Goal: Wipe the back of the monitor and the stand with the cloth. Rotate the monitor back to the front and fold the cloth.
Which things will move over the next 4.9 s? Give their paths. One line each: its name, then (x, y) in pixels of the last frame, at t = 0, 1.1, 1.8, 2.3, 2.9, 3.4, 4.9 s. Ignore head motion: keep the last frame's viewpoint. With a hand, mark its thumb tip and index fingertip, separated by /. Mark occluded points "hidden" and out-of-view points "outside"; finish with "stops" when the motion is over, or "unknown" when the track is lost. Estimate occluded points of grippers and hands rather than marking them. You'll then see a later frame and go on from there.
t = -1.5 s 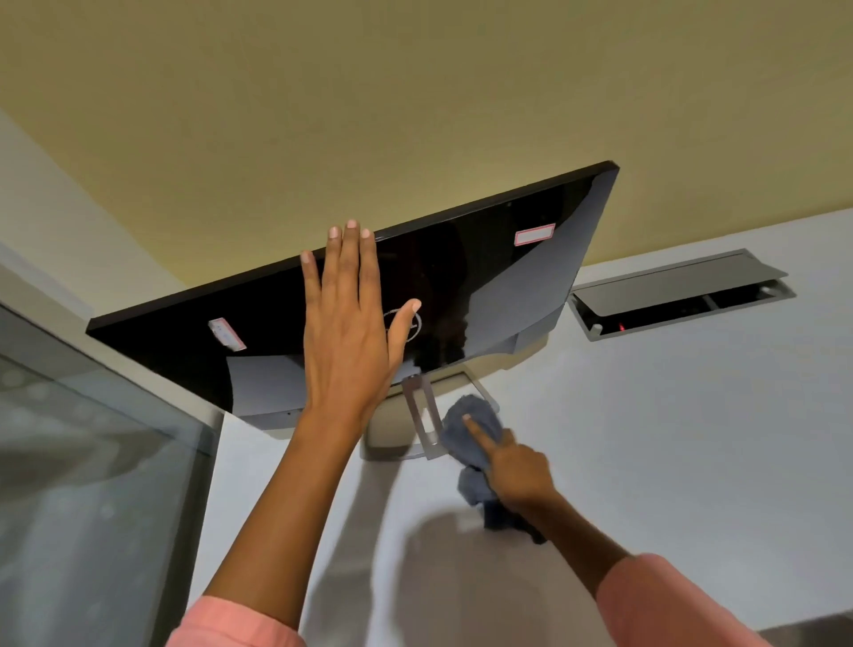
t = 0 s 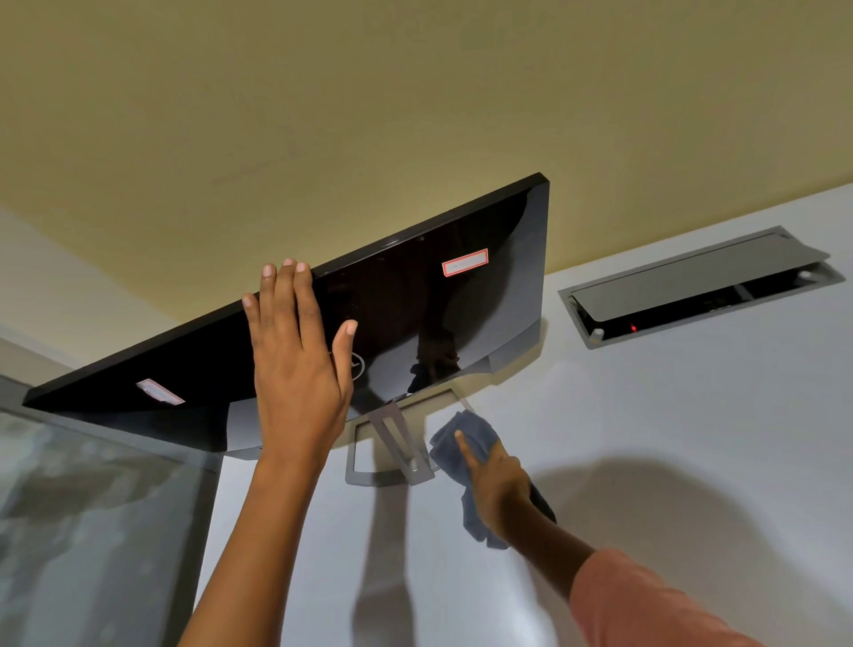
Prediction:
black Dell monitor: (340, 354) (345, 356) (340, 361) (314, 369) (295, 378) (294, 385) (312, 379)
blue-grey cloth: (475, 470) (440, 516) (447, 504) (433, 492) (422, 480) (452, 461) (591, 440)
left hand: (340, 312)/(291, 263) (342, 315)/(295, 264) (328, 326)/(294, 264) (255, 361)/(213, 304) (235, 365)/(202, 310) (290, 366)/(250, 307) (413, 365)/(398, 303)
right hand: (472, 480)/(451, 441) (434, 501)/(434, 461) (447, 497)/(429, 451) (400, 514)/(409, 516) (388, 478)/(391, 459) (492, 561)/(449, 477) (550, 492)/(569, 426)

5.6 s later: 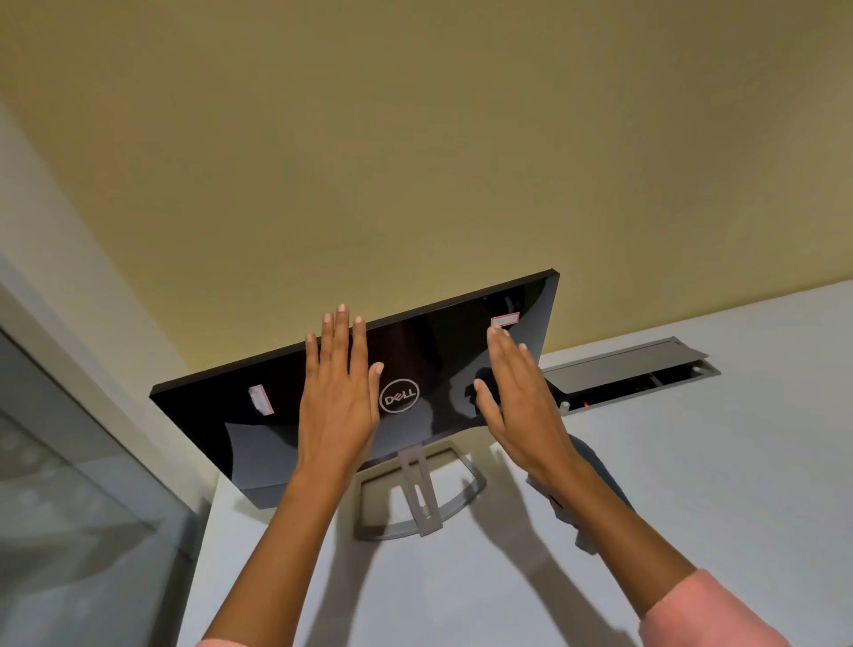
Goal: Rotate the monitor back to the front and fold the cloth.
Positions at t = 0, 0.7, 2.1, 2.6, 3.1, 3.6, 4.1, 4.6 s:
black Dell monitor: (393, 392) (382, 395) (418, 389) (416, 396) (458, 399) (479, 414) (453, 435) (441, 428)
left hand: (369, 358)/(345, 315) (352, 371)/(315, 338) (383, 342)/(325, 310) (382, 335)/(334, 309) (457, 336)/(409, 322) (456, 342)/(408, 336) (428, 356)/(394, 349) (565, 387)/(477, 361)
right hand: (478, 374)/(489, 324) (481, 325)/(487, 278) (567, 367)/(565, 317) (583, 410)/(575, 360) (606, 395)/(589, 333) (654, 456)/(597, 362) (613, 547)/(551, 439) (509, 393)/(468, 323)

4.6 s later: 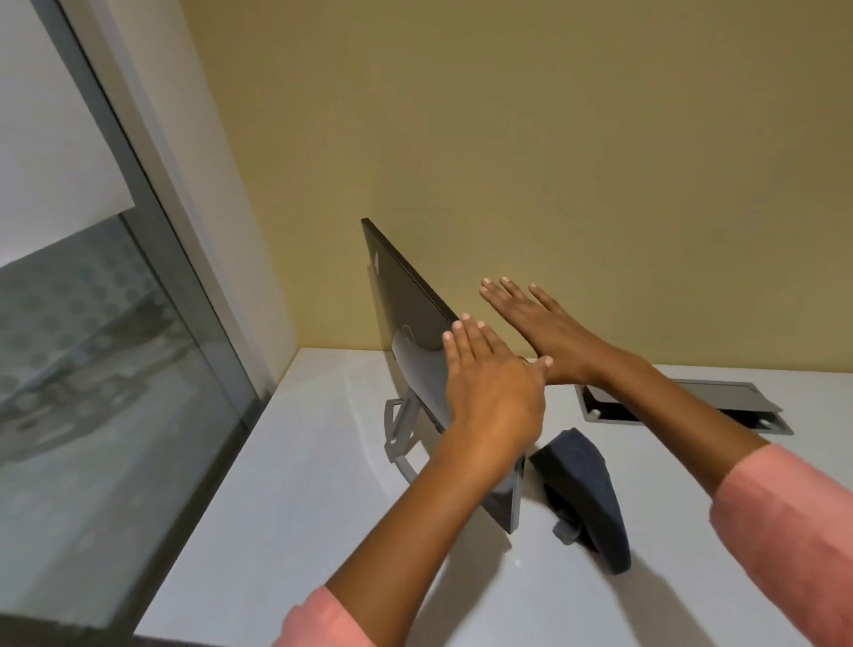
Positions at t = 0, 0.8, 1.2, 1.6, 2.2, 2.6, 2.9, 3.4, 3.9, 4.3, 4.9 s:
black Dell monitor: (429, 358) (422, 353) (422, 355) (413, 380) (385, 383) (379, 373) (380, 372) (381, 363) (386, 362) (398, 357) (395, 353)
left hand: (537, 350)/(473, 314) (501, 370)/(458, 320) (473, 385)/(439, 325) (376, 393)/(372, 332) (267, 371)/(249, 271) (289, 386)/(276, 319) (356, 371)/(283, 328) (337, 357)/(265, 308) (320, 343)/(267, 294) (320, 324)/(278, 279) (329, 311)/(295, 270)
right hand: (507, 358)/(482, 286) (457, 305)/(390, 263) (452, 312)/(392, 268) (444, 323)/(393, 272) (421, 332)/(395, 267) (411, 333)/(398, 266) (419, 334)/(404, 265) (439, 309)/(418, 256) (427, 298)/(431, 254) (428, 308)/(440, 257) (469, 309)/(480, 251)

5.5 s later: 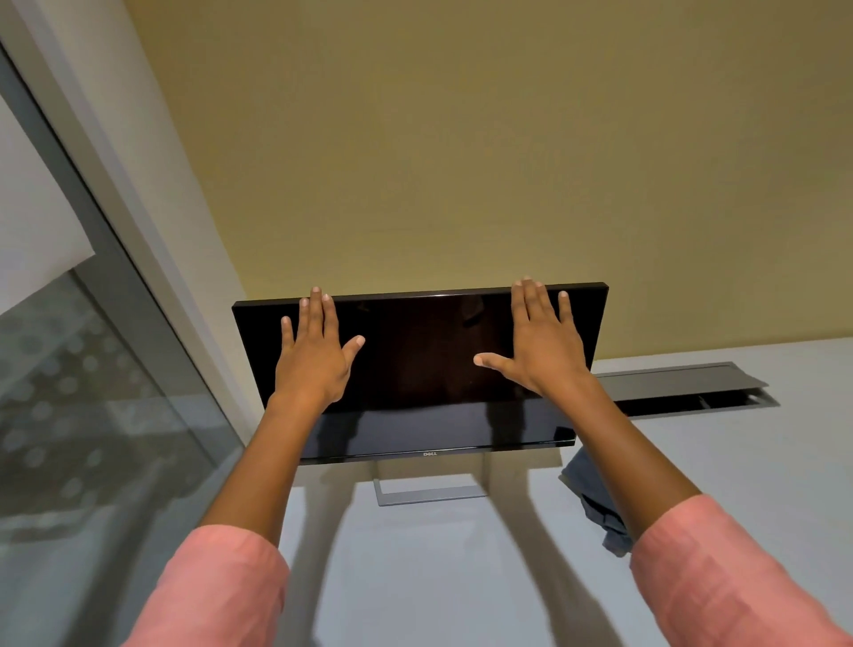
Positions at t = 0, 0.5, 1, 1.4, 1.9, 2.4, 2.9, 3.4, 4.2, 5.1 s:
black Dell monitor: (426, 376) (426, 374) (422, 376) (409, 382) stops
blue-grey cloth: (596, 496) (596, 496) (596, 496) (596, 496) (625, 494) (631, 487) (702, 505) (776, 448) (672, 527) (687, 525)
left hand: (356, 334)/(322, 293) (347, 336)/(318, 297) (389, 339)/(361, 303) (527, 382)/(499, 337) (626, 482)/(597, 437) (624, 495)/(599, 445) (643, 458)/(642, 453) (693, 405)/(706, 415) (640, 496)/(639, 459) (665, 481)/(653, 441)
right hand: (474, 350)/(521, 276) (481, 362)/(520, 278) (505, 371)/(526, 288) (590, 438)/(585, 373) (651, 561)/(657, 522) (674, 498)/(667, 493) (718, 437)/(704, 424) (818, 413)/(804, 401) (685, 538)/(670, 523) (691, 477)/(687, 476)

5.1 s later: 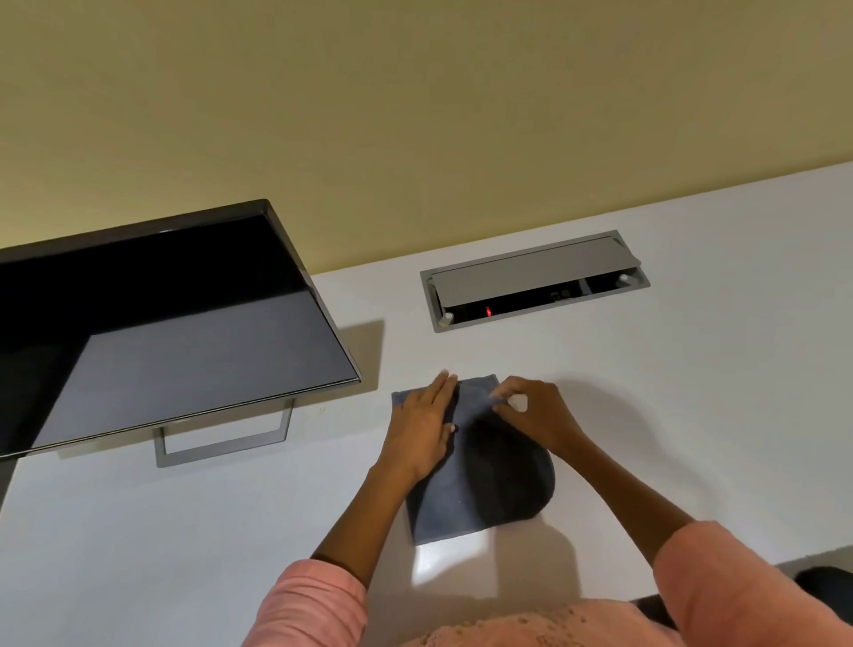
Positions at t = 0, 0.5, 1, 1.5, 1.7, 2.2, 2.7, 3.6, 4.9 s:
blue-grey cloth: (477, 462) (474, 462) (476, 449) (516, 401) (513, 404) (513, 418) (493, 388) (521, 390) (534, 383)
left hand: (459, 419)/(458, 370) (435, 400)/(425, 398) (424, 411)/(424, 386) (433, 370)/(436, 353) (436, 390)/(427, 379) (439, 368)/(430, 353) (491, 432)/(474, 379) (520, 410)/(486, 363) (517, 416)/(480, 369)
right hand: (494, 408)/(491, 405) (499, 381)/(501, 377) (496, 385)/(496, 384) (562, 352)/(569, 348) (571, 391)/(579, 381) (566, 353)/(571, 345) (495, 426)/(500, 389) (509, 400)/(518, 368) (515, 397)/(522, 364)

